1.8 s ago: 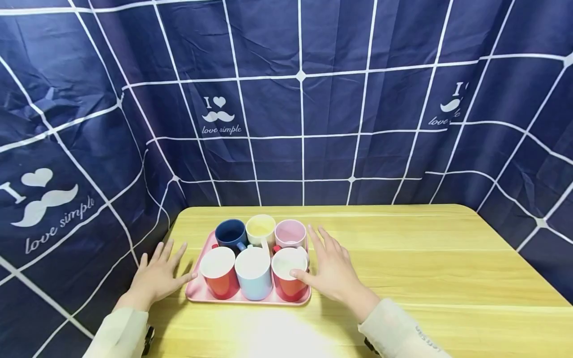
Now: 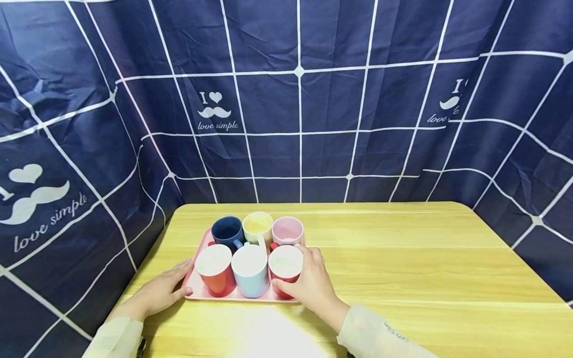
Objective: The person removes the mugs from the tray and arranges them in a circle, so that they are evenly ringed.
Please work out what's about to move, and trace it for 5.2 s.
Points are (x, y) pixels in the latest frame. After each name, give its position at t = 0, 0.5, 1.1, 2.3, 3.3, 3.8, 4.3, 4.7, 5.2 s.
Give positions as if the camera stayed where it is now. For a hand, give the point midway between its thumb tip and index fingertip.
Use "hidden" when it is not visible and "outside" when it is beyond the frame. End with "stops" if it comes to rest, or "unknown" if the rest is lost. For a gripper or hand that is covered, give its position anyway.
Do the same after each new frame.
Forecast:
red mug with white interior: (286, 271) (289, 269) (303, 238) (356, 213) (366, 216) (362, 217) stops
right hand: (293, 266) (295, 265) (312, 231) (366, 206) (376, 211) (372, 212) (371, 213) (373, 212) (382, 195)

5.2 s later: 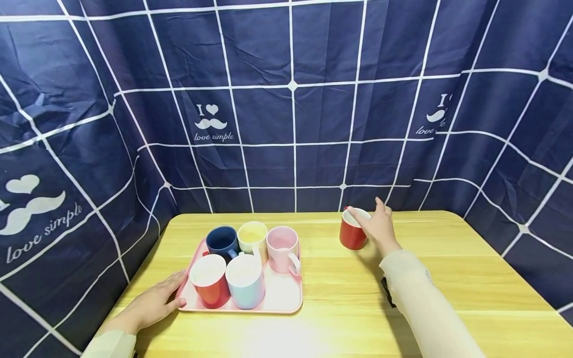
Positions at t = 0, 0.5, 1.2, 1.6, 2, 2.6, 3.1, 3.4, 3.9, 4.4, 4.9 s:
light blue mug: (245, 281) (245, 281) (245, 281) (245, 281) (245, 281) (245, 281) (245, 281) (245, 281) (244, 281) (246, 279) (248, 252)
right hand: (374, 203) (373, 185) (330, 194) (303, 211) (280, 225) (257, 249) (252, 267) (251, 273) (250, 279) (251, 275) (253, 248)

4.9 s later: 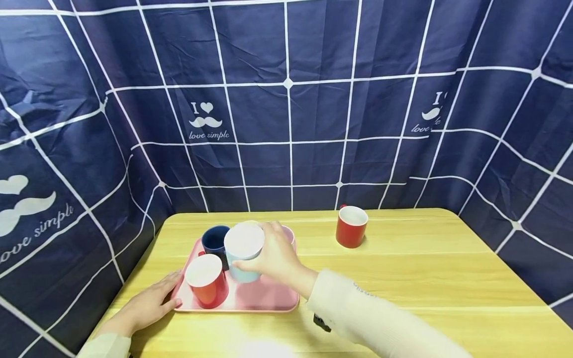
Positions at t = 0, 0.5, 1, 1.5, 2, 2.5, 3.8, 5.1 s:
light blue mug: (244, 252) (270, 214) (300, 198) (319, 206) (326, 224) (325, 234) stops
right hand: (249, 248) (276, 209) (307, 191) (328, 200) (334, 218) (332, 228) (338, 231) (338, 204)

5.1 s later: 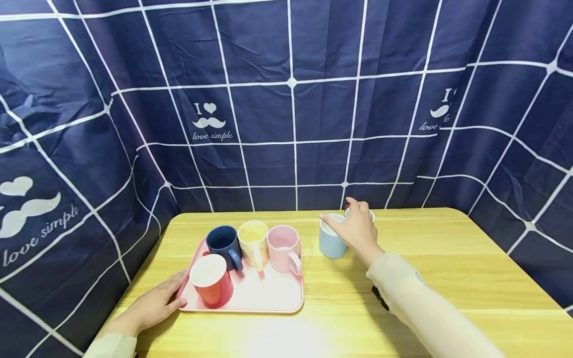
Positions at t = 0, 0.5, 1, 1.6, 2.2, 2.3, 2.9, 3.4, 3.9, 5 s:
red mug with white interior: (210, 279) (210, 279) (210, 279) (210, 279) (210, 280) (209, 280) (208, 280) (207, 277) (207, 246) (288, 179)
right hand: (343, 206) (319, 191) (274, 208) (234, 244) (218, 270) (217, 271) (213, 276) (211, 272) (212, 240) (297, 167)

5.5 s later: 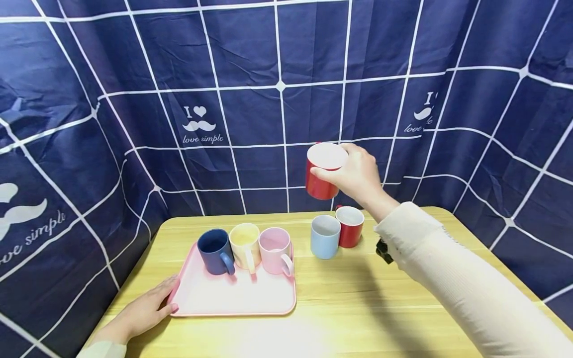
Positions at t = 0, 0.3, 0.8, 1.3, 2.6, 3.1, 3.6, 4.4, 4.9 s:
red mug with white interior: (325, 170) (348, 174) (378, 187) (385, 211) (375, 239) (372, 240) (371, 239) (366, 239) (366, 239)
right hand: (334, 159) (358, 162) (389, 178) (397, 204) (387, 234) (384, 234) (383, 234) (397, 202) (389, 167)

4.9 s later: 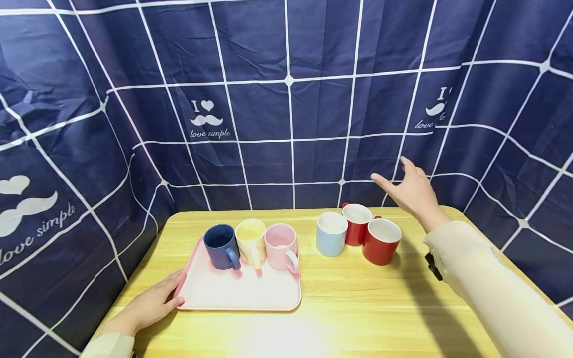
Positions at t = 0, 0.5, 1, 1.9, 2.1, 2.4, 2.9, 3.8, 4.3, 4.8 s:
pink mug: (281, 247) (281, 247) (281, 247) (281, 247) (281, 247) (281, 247) (281, 246) (281, 240) (300, 240) (332, 256)
right hand: (399, 165) (360, 157) (330, 180) (310, 242) (306, 252) (300, 262) (297, 261) (301, 256) (326, 256) (365, 269)

